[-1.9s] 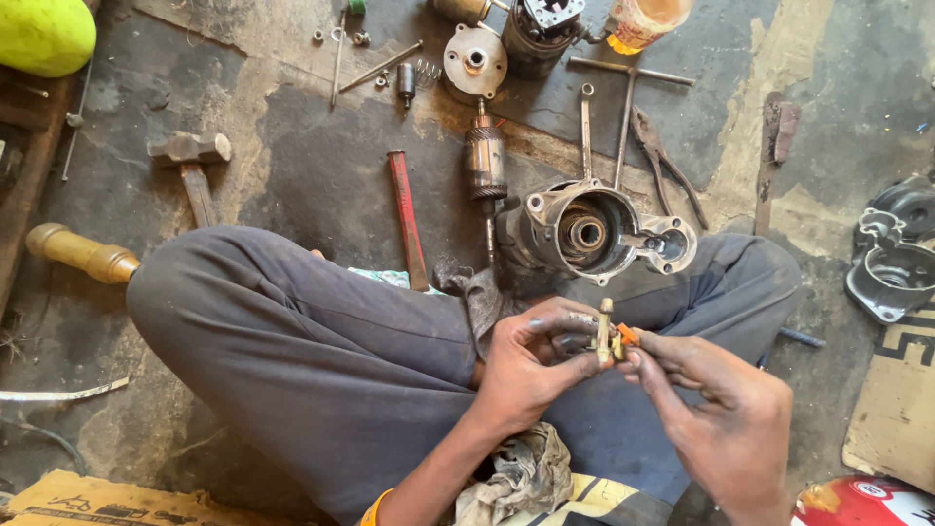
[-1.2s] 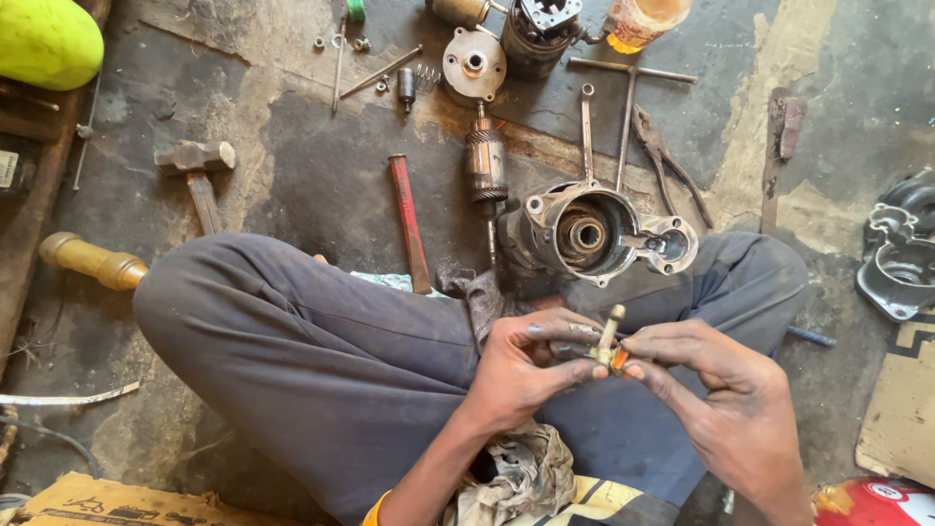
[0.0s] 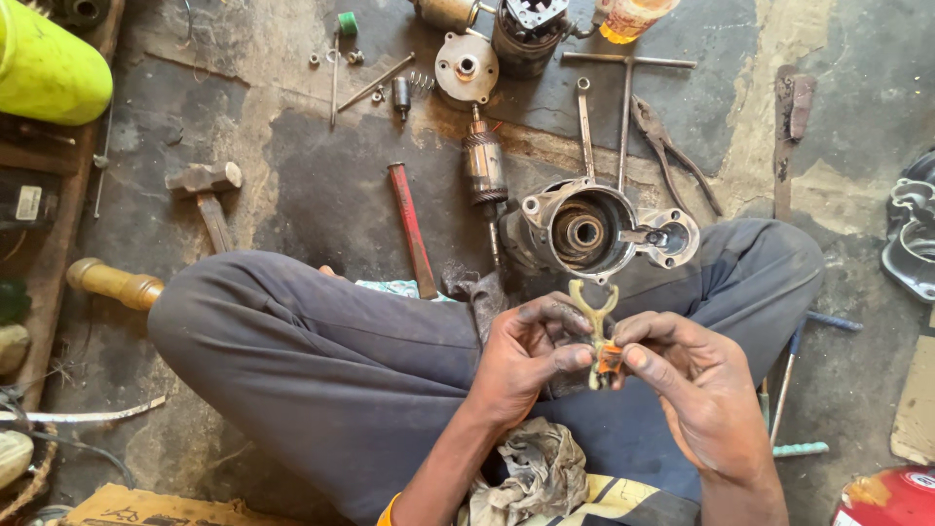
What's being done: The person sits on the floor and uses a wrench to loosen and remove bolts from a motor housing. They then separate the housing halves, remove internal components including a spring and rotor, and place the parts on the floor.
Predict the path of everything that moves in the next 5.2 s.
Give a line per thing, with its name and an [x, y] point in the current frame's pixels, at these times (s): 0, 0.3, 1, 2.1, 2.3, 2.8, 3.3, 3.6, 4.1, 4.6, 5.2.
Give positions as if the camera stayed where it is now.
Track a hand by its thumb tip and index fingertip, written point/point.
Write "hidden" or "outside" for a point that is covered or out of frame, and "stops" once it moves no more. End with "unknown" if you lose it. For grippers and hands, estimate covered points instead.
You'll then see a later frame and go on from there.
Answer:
small forked shift lever: [599, 338] [607, 339] [615, 344] [662, 92] stops
cast aluminium starter motor housing: [602, 232] [602, 232] [602, 232] [602, 232] [602, 232] [604, 245] [619, 243] [659, 261] [680, 293] [557, 193] [308, 85]
steel pinion drive gear: [583, 232] [583, 232] [583, 232] [583, 232] [583, 232] [582, 245] [593, 241] [619, 265] [638, 291] [589, 276] [314, 104]
left hand: [587, 360]/[579, 333] [590, 368]/[588, 350] [595, 382]/[590, 332] [546, 229]/[510, 138] [580, 292]/[558, 144] [574, 288]/[580, 182] [605, 294]/[596, 173] [629, 328]/[602, 202] [628, 365]/[616, 225] [506, 189]/[554, 179] [370, 94]/[269, 94]
right hand: [636, 355]/[624, 338] [631, 382]/[624, 344] [629, 388]/[629, 361] [694, 117]/[699, 100] [694, 175]/[688, 163] [668, 185]/[659, 174] [713, 224]/[708, 196] [725, 260]/[693, 238] [687, 302]/[659, 272] [671, 299]/[648, 281] [666, 262]/[650, 253]

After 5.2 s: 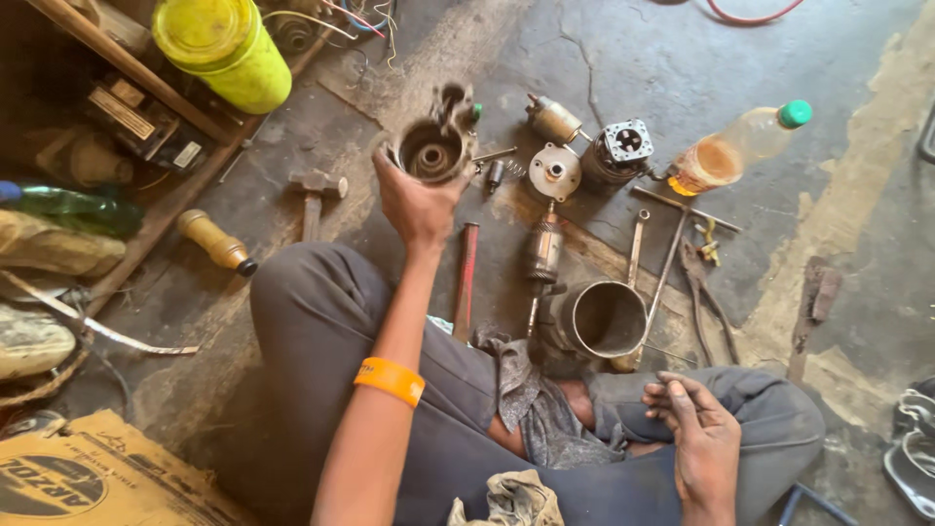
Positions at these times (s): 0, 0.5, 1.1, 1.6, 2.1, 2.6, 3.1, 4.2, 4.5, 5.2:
cast aluminium starter motor housing: [435, 143] [446, 156] [501, 186] [396, 145] [300, 147] [320, 147] [366, 152] [495, 178] [486, 179] [442, 168]
steel pinion drive gear: [431, 158] hidden hidden hidden [391, 157] [416, 159] [509, 307] [535, 299] [512, 308] [494, 255]
left hand: [476, 165]/[401, 140] [476, 174]/[414, 153] [450, 164]/[491, 170] [341, 146]/[387, 123] [268, 169]/[280, 157] [297, 163]/[311, 157] [366, 158]/[343, 145] [507, 215]/[462, 154] [504, 211]/[456, 152] [474, 194]/[403, 157]
right hand: [677, 390]/[664, 377] [666, 386]/[654, 373] [668, 387]/[655, 374] [655, 381]/[640, 368] [496, 280]/[496, 266] [399, 191]/[419, 160] [508, 337]/[542, 303] [530, 330]/[544, 278] [532, 307]/[516, 285] [489, 286]/[494, 255]

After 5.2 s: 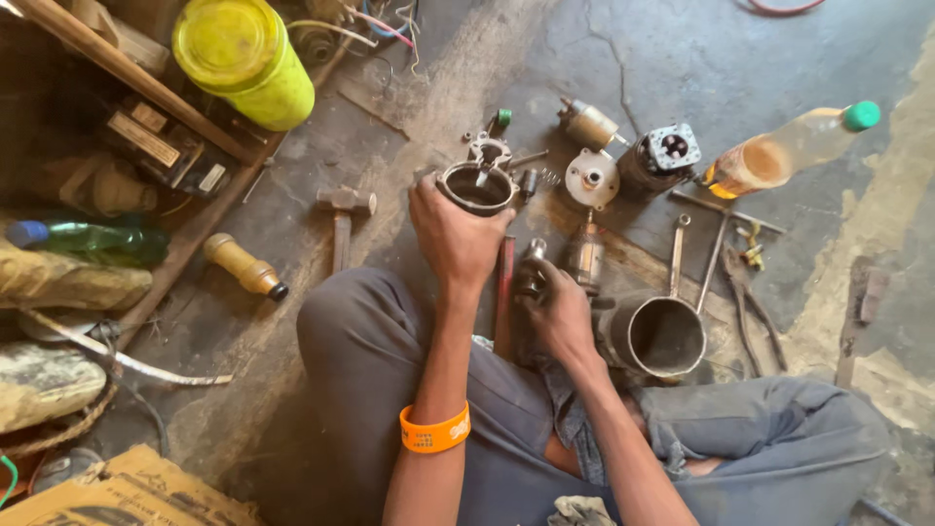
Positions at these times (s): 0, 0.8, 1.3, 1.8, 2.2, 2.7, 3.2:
cast aluminium starter motor housing: [478, 183] [470, 199] [450, 220] [436, 221] [420, 218] stops
dark open-topped metal can: [653, 338] [653, 338] [653, 338] [631, 340] [655, 324] outside outside
left hand: [510, 207]/[436, 172] [497, 223]/[437, 197] [492, 245]/[419, 200] [480, 244]/[428, 201] [457, 242]/[412, 202] [459, 247]/[404, 209] [461, 249]/[413, 204]
right hand: [523, 298]/[527, 266] [527, 361]/[528, 334] [652, 386]/[647, 343] [611, 388]/[662, 290] [615, 349]/[680, 286] [926, 358]/outside outside

